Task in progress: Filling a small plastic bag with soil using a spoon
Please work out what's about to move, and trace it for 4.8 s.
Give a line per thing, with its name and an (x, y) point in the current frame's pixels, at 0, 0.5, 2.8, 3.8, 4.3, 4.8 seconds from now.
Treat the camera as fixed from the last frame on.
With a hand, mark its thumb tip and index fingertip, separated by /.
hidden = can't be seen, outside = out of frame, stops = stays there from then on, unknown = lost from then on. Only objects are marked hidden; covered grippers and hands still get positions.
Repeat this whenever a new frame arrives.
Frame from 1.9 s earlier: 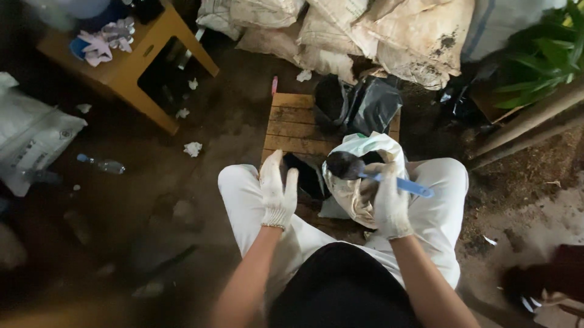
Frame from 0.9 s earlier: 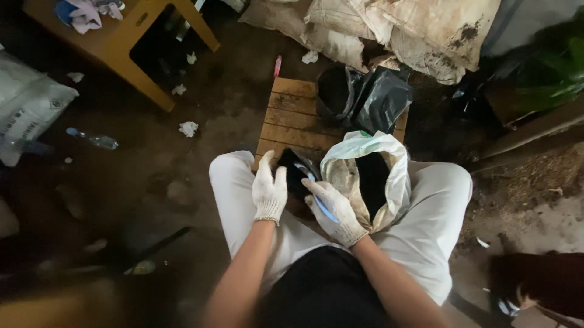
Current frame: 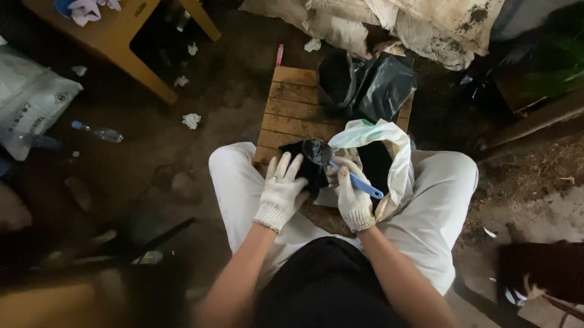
blue plastic spoon: (339, 170) (338, 183) (309, 175) (314, 183) (313, 183) (311, 178)
left hand: (307, 198)/(304, 182) (265, 157)/(260, 146) (258, 150)/(273, 138) stops
right hand: (343, 166)/(333, 160) (325, 172)/(317, 167) (334, 202)/(332, 218) (337, 202)/(337, 216) stops

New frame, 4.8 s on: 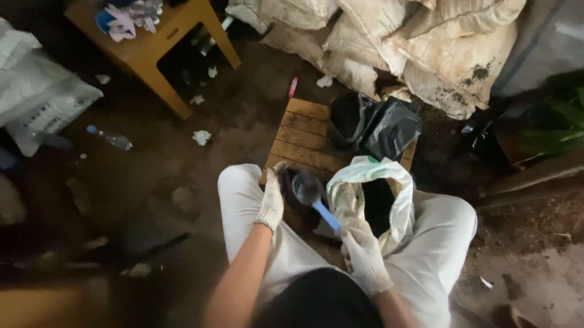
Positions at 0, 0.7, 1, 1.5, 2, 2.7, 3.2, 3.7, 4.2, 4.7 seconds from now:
blue plastic spoon: (318, 205) (321, 196) (321, 195) (314, 201) (313, 201) (314, 200) (316, 203) (321, 215) stops
right hand: (345, 231)/(344, 244) (343, 226)/(341, 241) (335, 225)/(333, 242) (335, 231)/(329, 238) (336, 227)/(333, 240) (326, 227)/(322, 225) (332, 229)/(327, 233) (341, 234)/(343, 251) (341, 240)/(336, 249) (345, 237)/(337, 241)

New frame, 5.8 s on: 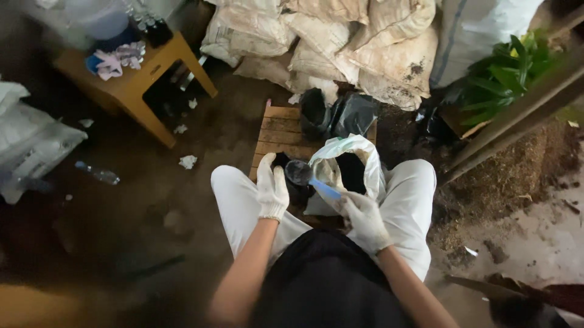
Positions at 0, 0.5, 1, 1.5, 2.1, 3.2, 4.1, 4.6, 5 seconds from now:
blue plastic spoon: (316, 183) (378, 181) (365, 157) (375, 157) (377, 172) (373, 176) (372, 168) (380, 172) (321, 159)
left hand: (275, 167)/(271, 155) (342, 189)/(344, 175) (344, 202)/(342, 187) (342, 201)/(340, 186) (342, 199)/(342, 183) (336, 188)/(334, 175) (341, 179)/(338, 165) (299, 156)/(296, 147) (285, 161)/(257, 153)
right hand: (343, 199)/(339, 196) (394, 187)/(391, 180) (357, 147)/(353, 153) (398, 130)/(387, 150) (410, 148)/(392, 167) (362, 168)/(362, 162) (389, 159)/(377, 161) (405, 169)/(392, 170) (340, 155)/(329, 158)

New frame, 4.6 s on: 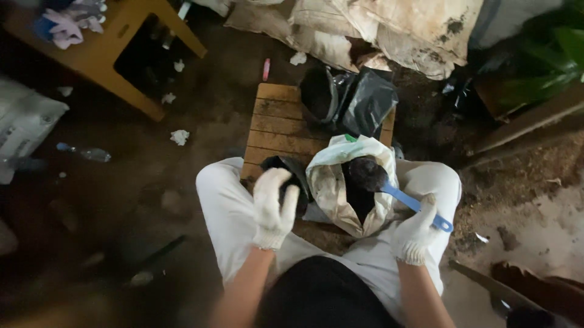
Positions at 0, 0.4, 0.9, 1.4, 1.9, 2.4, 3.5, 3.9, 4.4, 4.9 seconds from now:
blue plastic spoon: (394, 192) (321, 185) (310, 201) (303, 202) (309, 206) (306, 209) (309, 208) (301, 208) (302, 204) (295, 195)
left hand: (293, 185)/(289, 175) (278, 176)/(246, 163) (266, 178)/(248, 164) (258, 171)/(247, 163) (262, 170)/(253, 163) (258, 170)/(252, 163) (252, 167)/(247, 161) stops
right hand: (426, 195)/(410, 192) (345, 182)/(332, 182) (307, 203)/(297, 191) (301, 213)/(291, 199) (303, 213)/(295, 200) (302, 219)/(296, 204) (304, 210)/(299, 201) (325, 220)/(320, 218) (324, 220)/(318, 227) (321, 221)/(316, 228)

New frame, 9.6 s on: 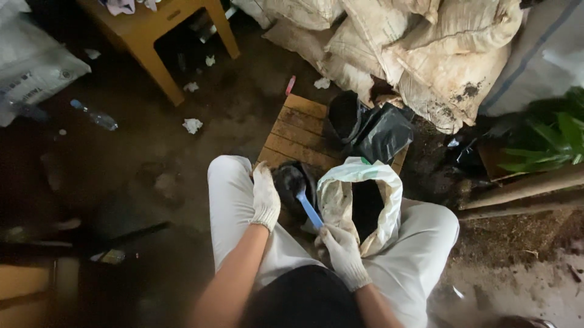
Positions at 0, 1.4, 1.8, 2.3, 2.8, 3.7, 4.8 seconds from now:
blue plastic spoon: (303, 199) (401, 253) (386, 235) (414, 227) (399, 234) (425, 214) (391, 225)
left hand: (264, 170)/(264, 162) (351, 227)/(352, 206) (352, 240)/(356, 228) (349, 239)/(344, 230) (349, 240)/(345, 230) (355, 232)/(355, 230) (355, 235)/(353, 235)
right hand: (322, 226)/(319, 241) (415, 276)/(414, 263) (374, 229)/(376, 217) (406, 219)/(399, 224) (405, 220)/(390, 231) (425, 197)/(411, 212) (377, 216)/(383, 223)

